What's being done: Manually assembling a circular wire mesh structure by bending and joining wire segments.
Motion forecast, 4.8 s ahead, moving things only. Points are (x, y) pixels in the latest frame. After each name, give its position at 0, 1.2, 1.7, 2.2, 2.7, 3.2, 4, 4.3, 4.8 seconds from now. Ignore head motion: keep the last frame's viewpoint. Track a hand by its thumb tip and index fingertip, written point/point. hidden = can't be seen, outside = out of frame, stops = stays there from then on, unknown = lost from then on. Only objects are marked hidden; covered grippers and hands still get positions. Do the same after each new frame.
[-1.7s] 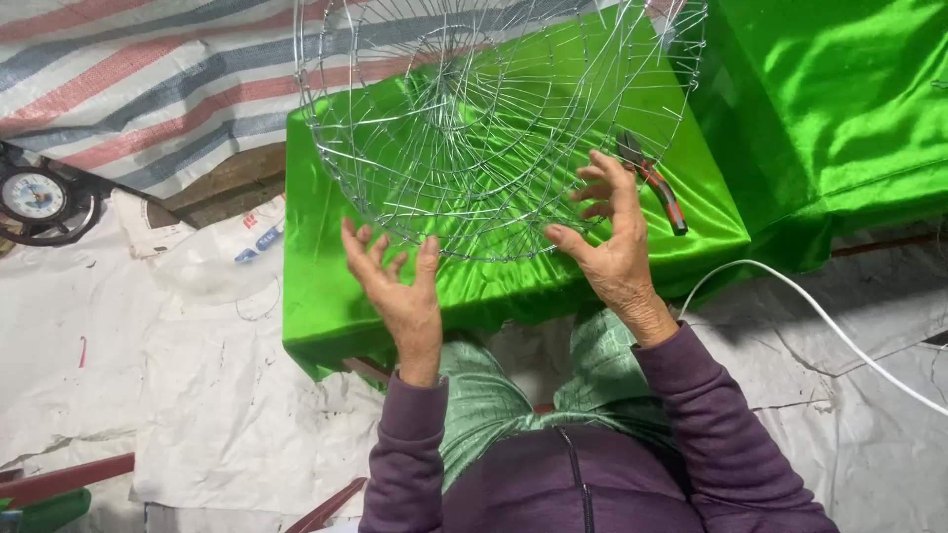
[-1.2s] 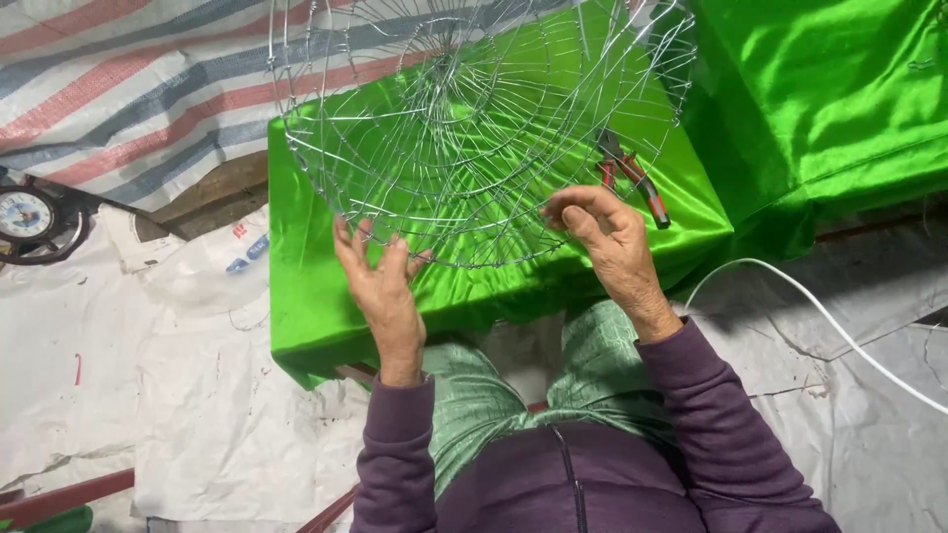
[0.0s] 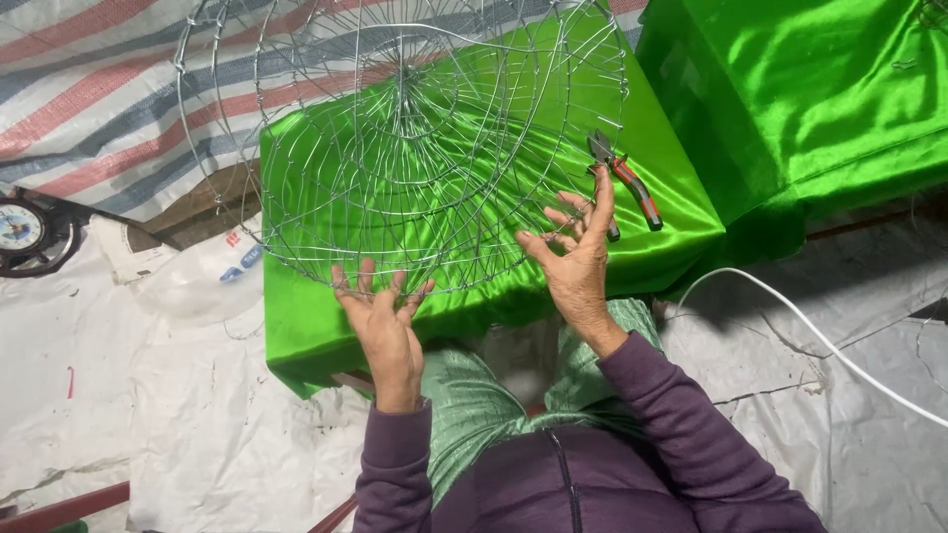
left hand: (394, 289)/(336, 275) (399, 289)/(335, 266) (401, 287)/(338, 258) (396, 287)/(339, 265) (399, 287)/(340, 270) (402, 288)/(343, 274) (498, 248)/(484, 234) (500, 250)/(496, 255) (501, 247)/(496, 262)
right hand: (522, 233)/(611, 173) (523, 212)/(530, 207) (532, 209)/(559, 168) (511, 220)/(590, 162) (514, 208)/(603, 158) (511, 210)/(598, 158) (501, 216)/(592, 159) (505, 216)/(593, 164) (533, 214)/(543, 184)

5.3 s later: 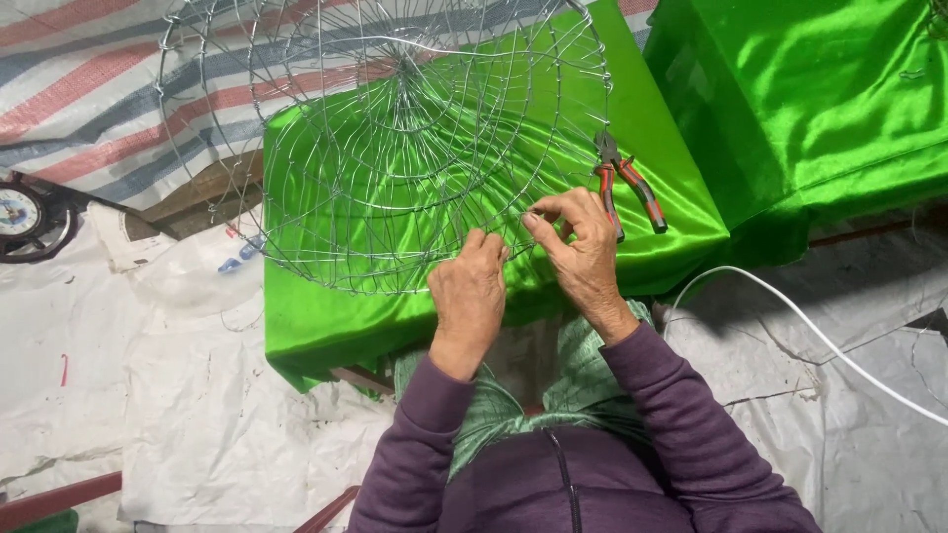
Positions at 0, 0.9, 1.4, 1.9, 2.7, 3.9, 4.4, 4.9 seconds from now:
left hand: (506, 243)/(501, 260) (498, 254)/(495, 253) (279, 214)/(272, 173) (275, 84)/(274, 57) (261, 84)/(270, 84) (302, 80)/(285, 43) (269, 79)/(274, 58) (284, 83)/(290, 60)
right hand: (522, 216)/(530, 208) (571, 142)/(586, 103) (577, 140)/(589, 101) (578, 145)/(592, 105) (584, 154)/(600, 115) (585, 156)/(599, 114) (582, 156)/(598, 114) (609, 143)/(639, 112)

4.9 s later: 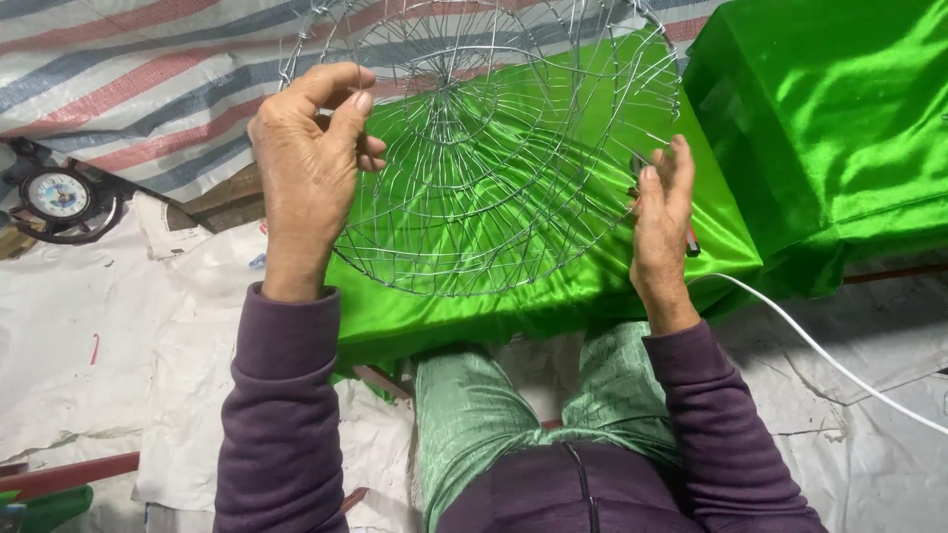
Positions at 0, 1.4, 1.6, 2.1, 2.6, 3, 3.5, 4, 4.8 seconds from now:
circular wire mesh frame: (467, 124) (464, 133) (455, 135) (444, 140) stops
left hand: (362, 95)/(370, 74) (372, 77)/(400, 94) (363, 99)/(384, 146) (388, 273)/(389, 270) (384, 289)/(400, 277) (375, 296)/(399, 274) (384, 290)/(395, 275) (406, 276)/(402, 281) (412, 279)/(402, 280)
right hand: (654, 167)/(683, 140) (403, 200)/(408, 198) (406, 195)/(409, 199) (418, 210)/(411, 209) (485, 237)/(461, 193) (477, 249)/(467, 242) (467, 265)/(460, 263) (490, 248)/(483, 229) (479, 257)/(484, 248)

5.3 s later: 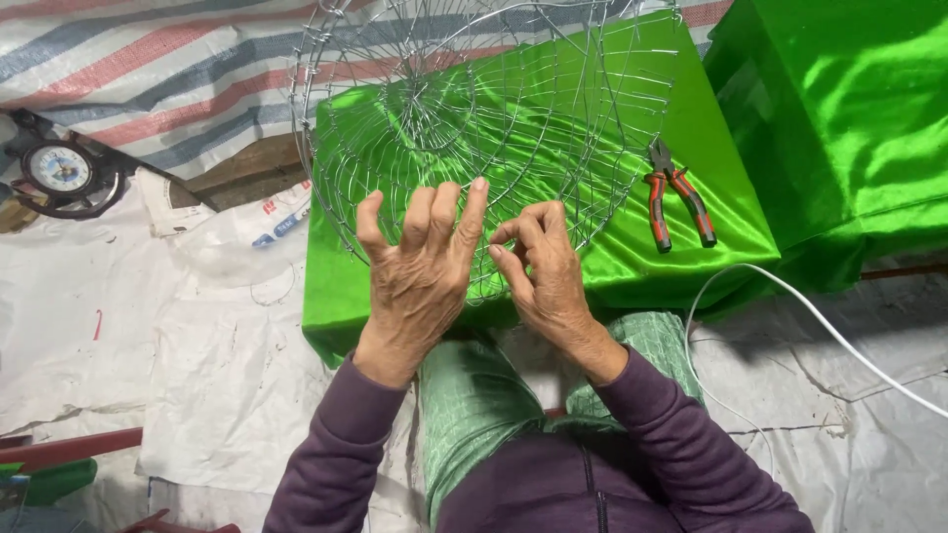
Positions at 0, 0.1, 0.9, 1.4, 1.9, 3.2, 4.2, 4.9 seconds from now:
left hand: (443, 222)/(484, 183) (437, 223)/(488, 179) (437, 223)/(450, 207) (468, 225)/(463, 236) (465, 230)/(459, 248) (456, 193)/(444, 205) (437, 210)/(437, 213) (387, 261)/(381, 240)
right hand: (494, 242)/(498, 241) (493, 245)/(497, 243) (501, 256)/(479, 241) (526, 229)/(497, 214) (488, 227)/(485, 223) (471, 216)/(466, 220) (408, 110)/(419, 129) (428, 138)/(417, 135)

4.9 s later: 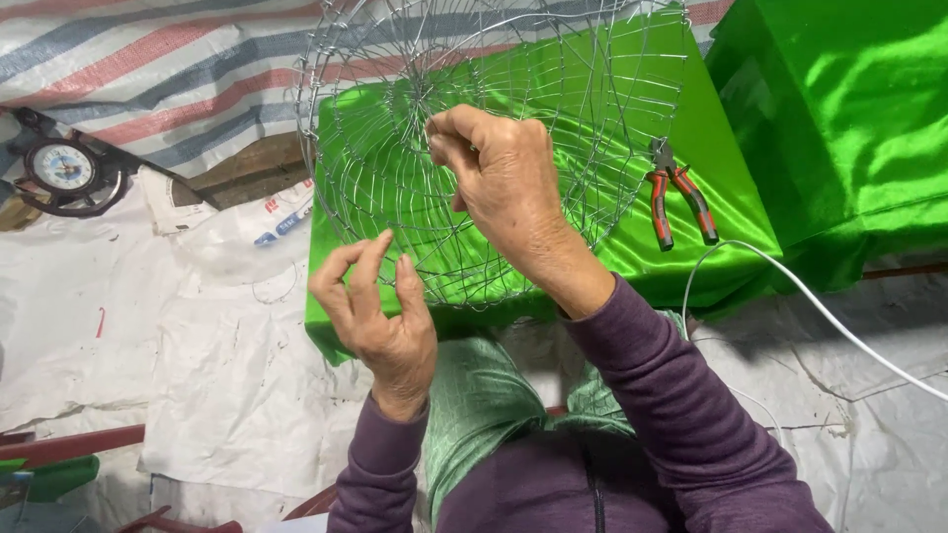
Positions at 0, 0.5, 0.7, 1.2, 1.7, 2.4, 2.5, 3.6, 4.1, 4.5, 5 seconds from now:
left hand: (395, 258)/(390, 237) (420, 268)/(425, 254) (429, 267)/(430, 264) (434, 269)/(433, 269) (437, 266)/(436, 269) (440, 268)/(437, 271) (437, 270)/(435, 269) (453, 260)/(446, 272) (448, 265)/(440, 269) (446, 287)/(447, 278) (476, 249)/(470, 235)
right hand: (437, 137)/(426, 135) (471, 175)/(445, 143) (485, 216)/(458, 169) (488, 242)/(474, 243) (508, 243)/(468, 193) (496, 247)/(461, 205) (496, 247)/(464, 202) (494, 209)/(489, 216) (508, 224)/(490, 227) (516, 221)/(477, 218) (516, 230)/(489, 236)

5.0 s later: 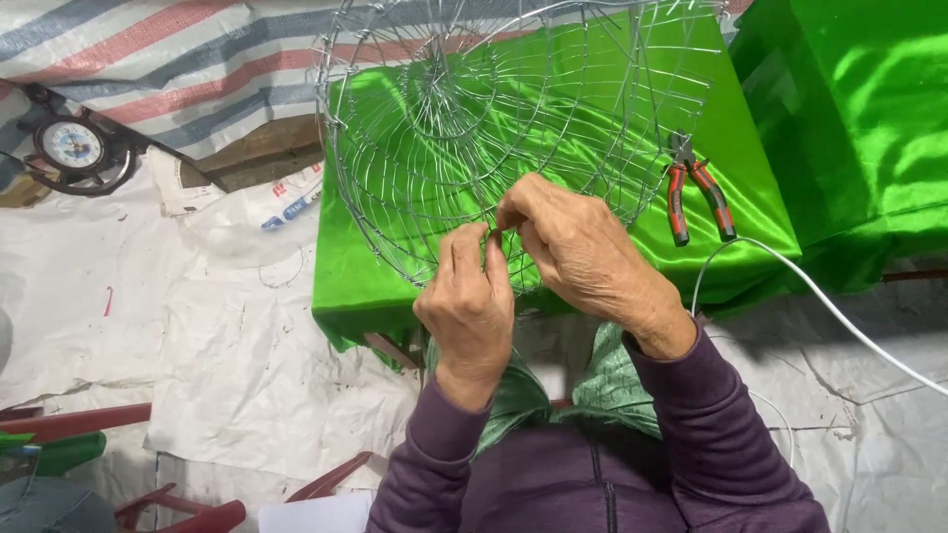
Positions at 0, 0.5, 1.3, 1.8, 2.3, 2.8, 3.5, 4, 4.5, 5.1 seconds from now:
circular wire mesh frame: (489, 110) (529, 104) (493, 97) (487, 99) stops
left hand: (487, 236)/(482, 221) (485, 257)/(488, 250) (410, 259)/(424, 236) (430, 260)/(395, 242) (430, 255)/(420, 231) (418, 254)/(417, 232) stops
right hand: (529, 217)/(501, 223) (540, 230)/(493, 221) (502, 205)/(476, 206) (487, 211)/(475, 216) (495, 223)/(466, 227) (515, 260)/(513, 275) (480, 286)/(464, 249) (476, 288)/(472, 263) (475, 288)/(465, 248) (478, 278)/(464, 249)

